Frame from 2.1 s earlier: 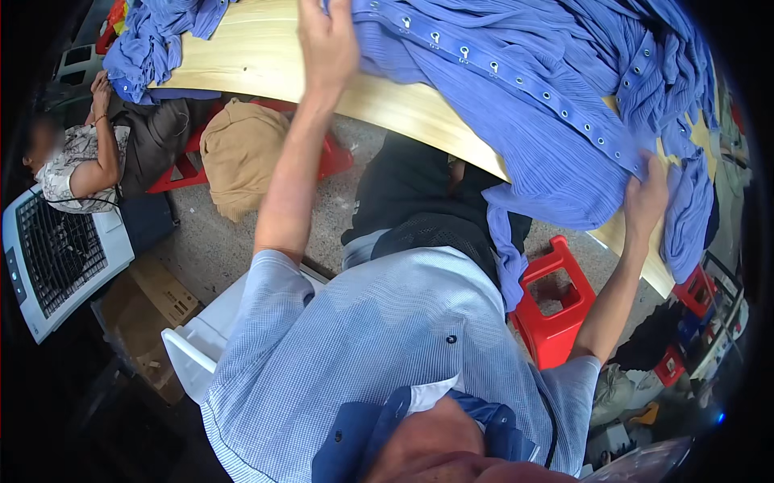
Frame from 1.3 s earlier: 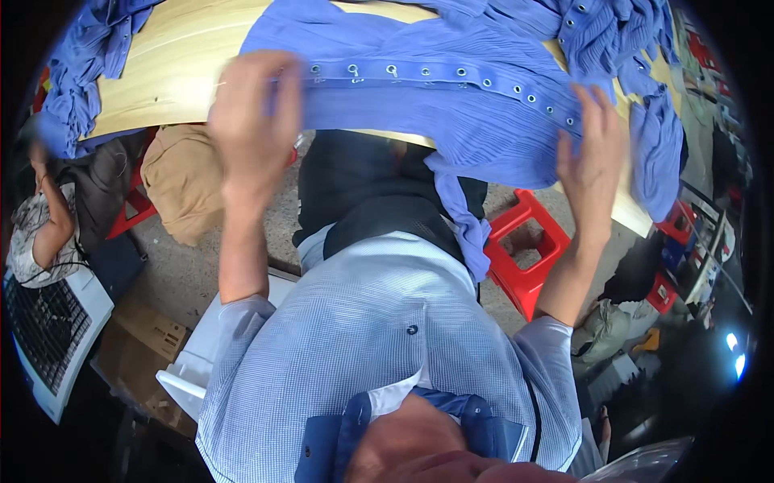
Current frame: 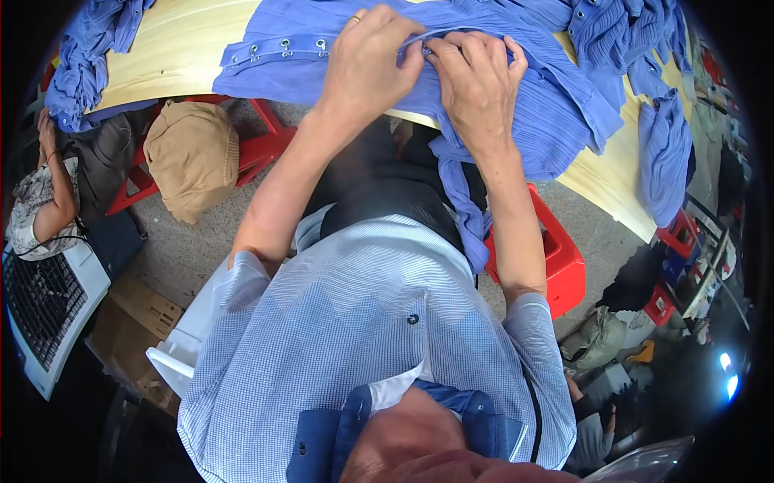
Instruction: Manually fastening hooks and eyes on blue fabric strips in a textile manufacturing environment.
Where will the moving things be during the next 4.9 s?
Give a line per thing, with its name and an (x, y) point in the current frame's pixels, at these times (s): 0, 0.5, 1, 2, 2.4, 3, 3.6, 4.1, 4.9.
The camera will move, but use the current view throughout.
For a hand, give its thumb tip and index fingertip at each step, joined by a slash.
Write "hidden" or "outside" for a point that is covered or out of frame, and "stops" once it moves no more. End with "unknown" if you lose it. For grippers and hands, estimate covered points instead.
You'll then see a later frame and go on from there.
blue ribbed top with hook-and-eye placket: (428, 51) (425, 52) (426, 55) (434, 63) (452, 68) (444, 69) (443, 61) (456, 71) (456, 73)
left hand: (411, 46)/(420, 30) (414, 42)/(420, 31) (423, 46)/(426, 40) (415, 76)/(420, 55) (448, 56)/(456, 42) (444, 54)/(453, 47) (452, 71)/(464, 56) (475, 67)/(488, 52) (478, 68)/(488, 65)
right hand: (440, 58)/(433, 45) (431, 53)/(439, 47) (435, 52)/(440, 50) (451, 84)/(453, 69) (466, 79)/(462, 64) (460, 64)/(464, 58) (480, 72)/(477, 63) (491, 85)/(492, 76) (500, 74)/(501, 71)

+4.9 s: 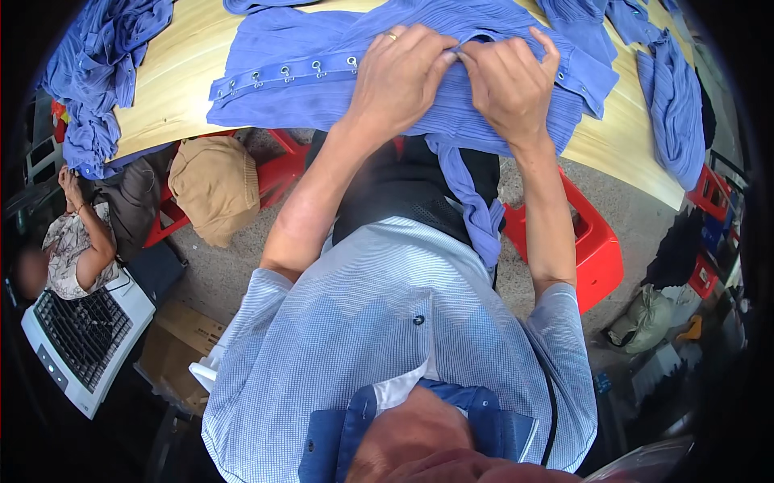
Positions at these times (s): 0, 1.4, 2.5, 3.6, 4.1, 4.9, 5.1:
blue ribbed top with hook-and-eye placket: (423, 65) (436, 65) (445, 65) (443, 60) stops
left hand: (444, 54)/(453, 49) (469, 55)/(473, 51) (485, 65)/(493, 57) (489, 69)/(502, 54) (495, 66)/(503, 57) (488, 63)/(503, 49) (492, 62)/(503, 48)
right hand: (469, 55)/(468, 52) (486, 63)/(490, 59) (547, 87)/(545, 73) (517, 97)/(509, 78) (524, 83)/(522, 72) (516, 88)/(514, 73) (521, 86)/(517, 76)

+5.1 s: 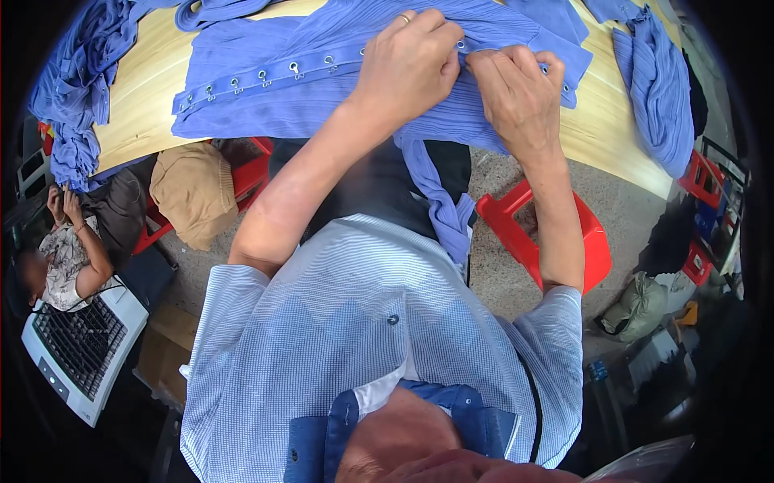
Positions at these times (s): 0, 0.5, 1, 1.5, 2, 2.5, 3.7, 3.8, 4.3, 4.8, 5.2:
left hand: (448, 51)/(459, 36) (454, 47)/(461, 40) (455, 48)/(462, 41) (461, 66)/(471, 50) (444, 61)/(464, 52) (482, 76)/(487, 59) (487, 62)/(492, 56) (485, 63)/(491, 57) (494, 76)/(502, 61) (508, 78)/(511, 64) (513, 69)/(521, 62)
right hand: (481, 75)/(474, 64) (477, 56)/(474, 50) (474, 56)/(476, 51) (498, 67)/(495, 58) (520, 97)/(522, 89) (504, 99)/(501, 83) (505, 70)/(508, 71) (504, 71)/(509, 71) (522, 78)/(519, 71) (527, 89)/(532, 80) (528, 80)/(533, 75)

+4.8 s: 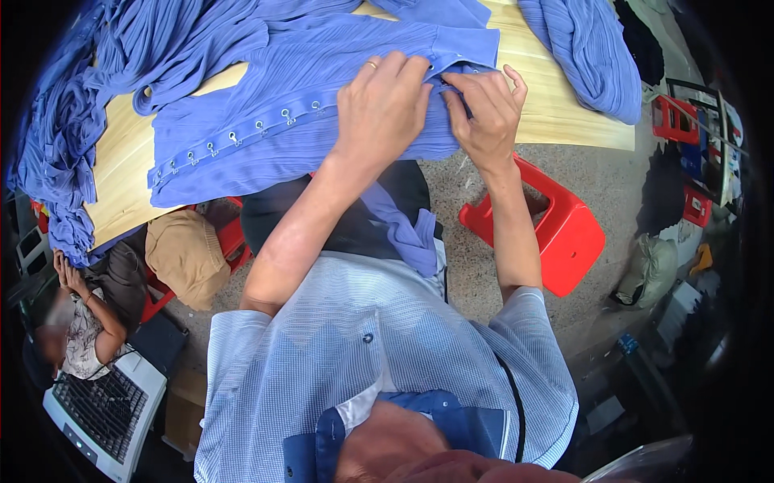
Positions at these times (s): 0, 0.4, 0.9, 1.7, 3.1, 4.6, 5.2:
blue ribbed top with hook-and-eye placket: (319, 106) (319, 104) (319, 104) (315, 105) (342, 100) stops
left hand: (423, 85)/(420, 71) (424, 75)/(430, 66) (424, 75)/(431, 63) (417, 96)/(430, 87) (448, 70)/(441, 61) (447, 73)/(446, 63) (458, 79)/(461, 74)
right hand: (446, 89)/(445, 79) (443, 80)/(445, 74) (444, 76)/(448, 69) (459, 93)/(465, 79) (466, 80)/(470, 77) (464, 83)/(472, 79) (475, 83)/(478, 73)

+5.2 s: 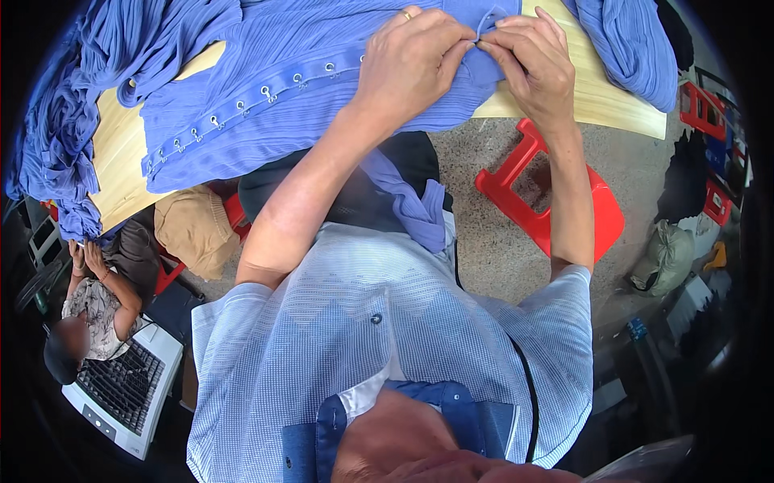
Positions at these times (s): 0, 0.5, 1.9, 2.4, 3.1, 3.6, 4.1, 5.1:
left hand: (472, 44)/(475, 38) (471, 41)/(473, 34) (488, 50)/(487, 38) (485, 34)/(488, 24) (496, 32)/(491, 29) (488, 37)/(488, 37) (489, 33)/(485, 36) (490, 83)/(499, 34)
right hand: (492, 48)/(495, 38) (489, 46)/(492, 41) (502, 56)/(505, 39) (508, 57)/(512, 41) (510, 43)/(524, 42) (519, 43)/(527, 39) (520, 44)/(533, 43) (512, 45)/(524, 36)

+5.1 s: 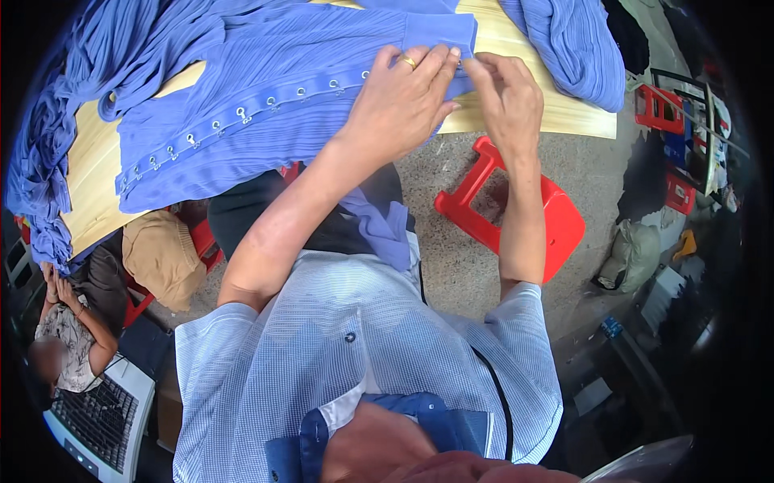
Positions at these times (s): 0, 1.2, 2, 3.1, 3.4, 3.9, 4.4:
blue ribbed top with hook-and-eye placket: (302, 94) (277, 118) (294, 122) (261, 103) (214, 40) (272, 87) (275, 99)
left hand: (448, 103)/(457, 57) (124, 185)/(127, 187) (135, 188)/(124, 177) (118, 169)/(113, 161) (53, 161)/(49, 166) (136, 152)/(137, 149) (135, 163)/(136, 146)
right hand: (469, 67)/(480, 58) (529, 69)/(532, 73) (555, 66)/(546, 69) (540, 23)/(533, 17) (628, 7)/outside (510, 26)/(518, 36) (491, 49)/(510, 46)

